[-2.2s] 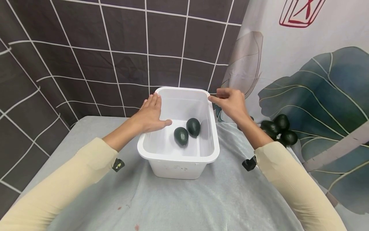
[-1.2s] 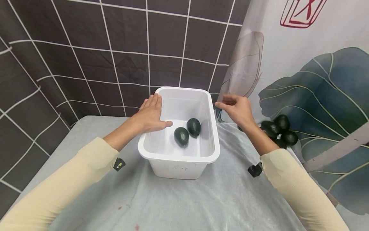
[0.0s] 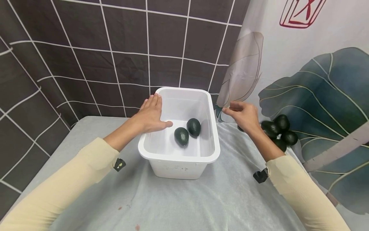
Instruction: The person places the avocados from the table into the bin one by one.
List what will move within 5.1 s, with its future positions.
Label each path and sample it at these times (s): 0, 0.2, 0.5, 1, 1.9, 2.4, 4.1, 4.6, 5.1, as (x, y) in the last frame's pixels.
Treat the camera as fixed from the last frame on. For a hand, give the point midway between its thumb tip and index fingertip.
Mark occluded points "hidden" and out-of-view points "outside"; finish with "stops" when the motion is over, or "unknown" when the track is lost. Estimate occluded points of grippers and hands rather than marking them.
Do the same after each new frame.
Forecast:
right hand: (229, 106) (230, 107) (230, 108) (232, 111) (236, 116) (242, 118) (268, 124) (275, 129) (280, 133)

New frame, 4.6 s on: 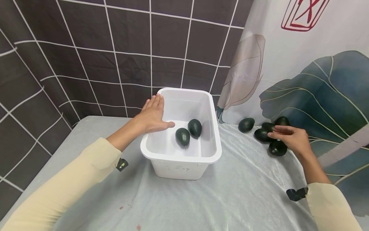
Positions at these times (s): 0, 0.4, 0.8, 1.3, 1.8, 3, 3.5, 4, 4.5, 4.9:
dark green avocado: (278, 148) (278, 148) (278, 148) (278, 148) (278, 149) (268, 142) (267, 136) (263, 133) (259, 128) (255, 126)
right hand: (276, 131) (281, 135) (283, 140) (283, 143) (285, 148) (278, 142) (277, 136) (272, 132) (267, 127) (263, 126)

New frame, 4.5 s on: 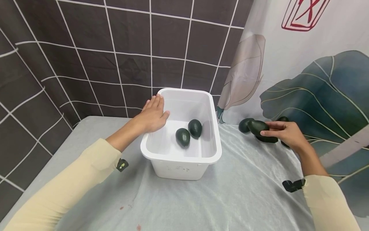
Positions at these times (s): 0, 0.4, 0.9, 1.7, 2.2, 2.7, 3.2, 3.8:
dark green avocado: (259, 128) (255, 126) (250, 125) (245, 119) (241, 114) (237, 110) (232, 107) (227, 100)
right hand: (268, 127) (263, 126) (259, 126) (254, 119) (249, 114) (244, 110) (239, 106) (234, 100)

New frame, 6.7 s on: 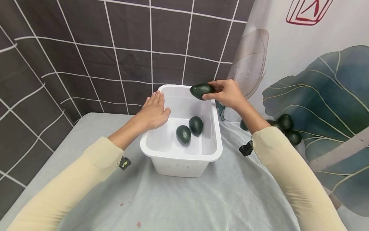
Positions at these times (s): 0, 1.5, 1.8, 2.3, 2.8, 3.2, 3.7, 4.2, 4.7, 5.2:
dark green avocado: (202, 91) (179, 119) stops
right hand: (208, 90) (217, 94) (220, 94) (224, 96) (228, 99) (229, 102) (231, 106) (234, 109) (236, 111) (240, 113)

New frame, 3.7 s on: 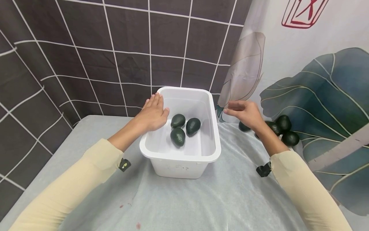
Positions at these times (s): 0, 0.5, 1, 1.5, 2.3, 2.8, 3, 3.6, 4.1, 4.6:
right hand: (229, 108) (232, 110) (234, 112) (238, 114) (245, 118) (252, 119) (254, 119) (263, 121) (267, 124) (270, 126)

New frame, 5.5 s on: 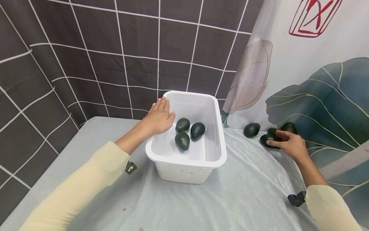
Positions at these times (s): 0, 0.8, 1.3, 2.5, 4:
dark green avocado: (270, 141) (270, 140) (268, 140) (265, 133) (259, 124)
right hand: (277, 136) (276, 140) (274, 138) (271, 130) (265, 122)

